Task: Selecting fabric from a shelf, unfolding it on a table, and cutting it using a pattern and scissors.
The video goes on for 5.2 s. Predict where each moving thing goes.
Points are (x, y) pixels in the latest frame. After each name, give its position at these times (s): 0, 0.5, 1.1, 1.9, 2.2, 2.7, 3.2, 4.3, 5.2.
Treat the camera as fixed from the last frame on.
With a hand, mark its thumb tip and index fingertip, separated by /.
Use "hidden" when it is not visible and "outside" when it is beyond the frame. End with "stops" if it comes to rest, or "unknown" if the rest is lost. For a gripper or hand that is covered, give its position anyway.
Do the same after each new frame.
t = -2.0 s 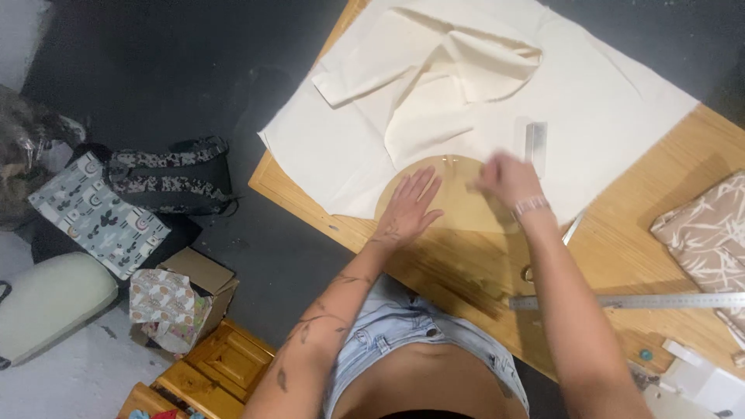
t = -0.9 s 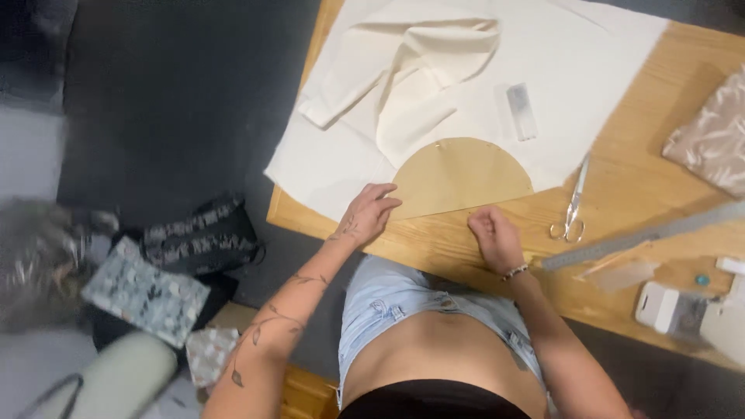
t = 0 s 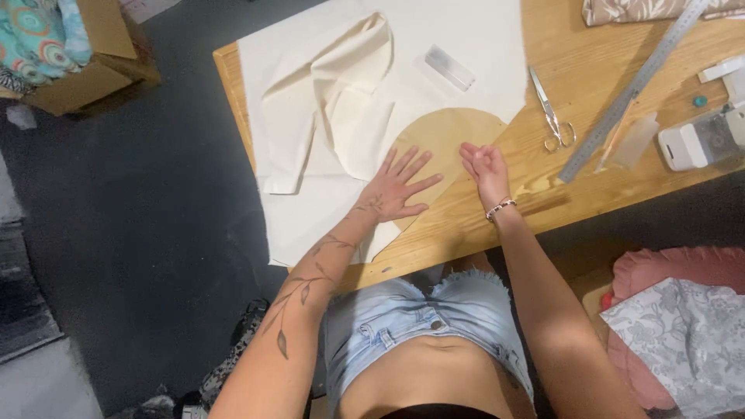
tan semicircular paper pattern: (448, 151) (448, 151) (448, 151) (448, 151) (437, 158) stops
left hand: (429, 209)/(442, 177) (403, 237)/(422, 184) (398, 238)/(422, 183) (399, 235)/(414, 199) (402, 233)/(397, 225) (394, 235)/(394, 219) (392, 235)/(393, 221) (394, 220)/(391, 226) (387, 194)/(388, 174)
right hand: (477, 154)/(479, 153) (460, 167)/(466, 165) (465, 221)/(470, 223) (409, 238)/(416, 237) (409, 240)/(413, 238) (404, 234)/(408, 233) (396, 227)/(409, 228) (478, 88)/(483, 80) (428, 176)/(428, 177)

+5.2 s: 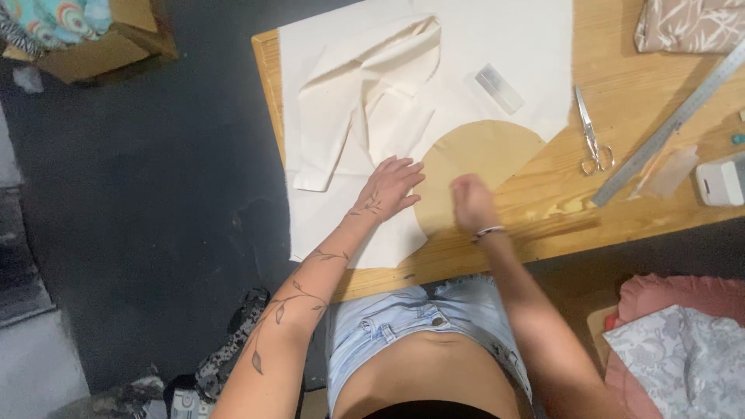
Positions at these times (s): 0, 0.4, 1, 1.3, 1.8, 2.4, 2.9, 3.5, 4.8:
tan semicircular paper pattern: (475, 163) (475, 163) (475, 163) (475, 163) (475, 163) (475, 163) (471, 165) (472, 165) (491, 163)
left hand: (419, 199)/(422, 178) (417, 202)/(422, 177) (417, 203)/(420, 179) (416, 203)/(418, 179) (417, 203)/(418, 178) (417, 202)/(422, 176) (415, 201)/(420, 178) (413, 194)/(413, 182) (491, 200)/(498, 168)
right hand: (460, 183)/(459, 184) (428, 202)/(427, 201) (432, 201)/(433, 203) (428, 199)/(428, 201) (420, 201)/(421, 202) (417, 202)/(417, 199) (416, 198)/(415, 196) (417, 193)/(419, 192) (504, 195)/(499, 178)

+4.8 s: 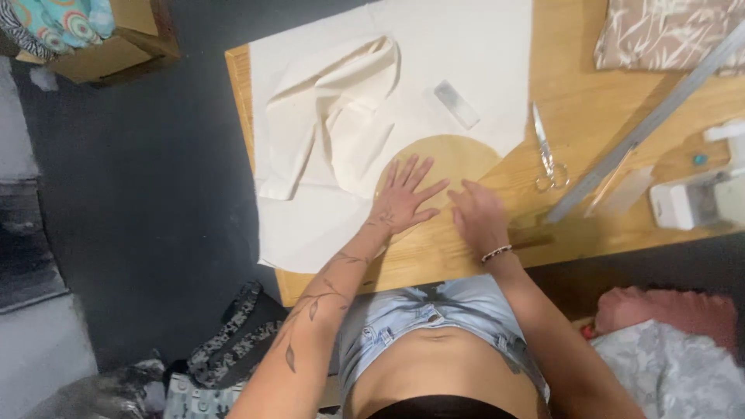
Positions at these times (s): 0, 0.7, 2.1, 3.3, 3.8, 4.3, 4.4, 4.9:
silver scissors: (545, 151) (545, 151) (545, 151) (545, 151) (497, 82) (525, 67) (568, 59) (619, 93)
clear plastic pin box: (455, 105) (455, 105) (455, 105) (455, 105) (454, 99) (537, 88) (578, 83) (619, 119)
left hand: (440, 211)/(448, 180) (441, 215)/(442, 187) (395, 246)/(395, 243) (454, 209)/(458, 209) (466, 180)/(470, 181) (471, 184)/(477, 187) (474, 191)/(478, 194) (486, 183)/(486, 185)
right hand: (457, 205)/(449, 189) (460, 226)/(449, 201) (409, 238)/(405, 235) (556, 175)/(561, 168) (476, 124)/(511, 103) (537, 94)/(566, 71) (575, 81)/(609, 66) (594, 120)/(664, 90)

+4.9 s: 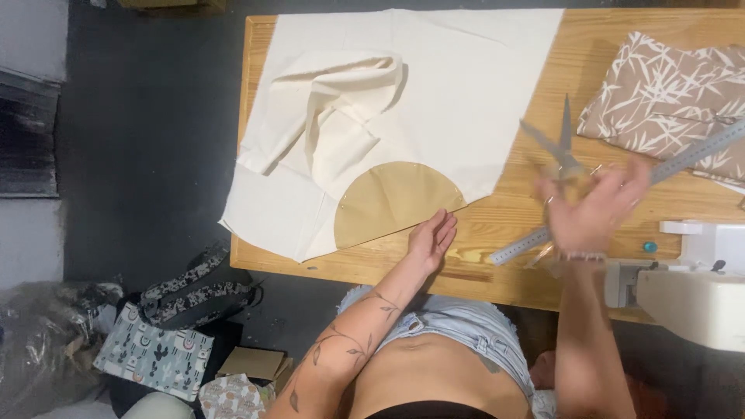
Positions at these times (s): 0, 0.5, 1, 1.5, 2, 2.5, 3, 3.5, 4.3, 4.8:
tan semicircular paper pattern: (396, 201) (400, 199) (402, 196) (402, 195) (402, 195) (401, 195) (394, 196) (394, 197) (372, 205) (371, 206)
silver scissors: (565, 161) (493, 246) (490, 223) (489, 220) (492, 223) (483, 215) (482, 218) (482, 214) (455, 225) (452, 219)
clear plastic pin box: (573, 186) (562, 168) stops
left hand: (443, 210)/(444, 212) (464, 197)/(461, 200) (473, 197)/(467, 201) (475, 197)/(469, 204) (473, 195)/(467, 203) (461, 191)/(458, 202) (457, 196)/(455, 205) (457, 199)/(455, 208) (434, 214)/(433, 229) (435, 216)/(435, 228)
right hand: (537, 178)/(601, 170) (484, 266)/(503, 283) (479, 245)/(501, 257) (477, 244)/(501, 259) (482, 248)/(506, 261) (477, 237)/(498, 251) (474, 242)/(498, 254) (477, 237)/(501, 245) (452, 250)/(472, 258) (447, 243)/(466, 249)

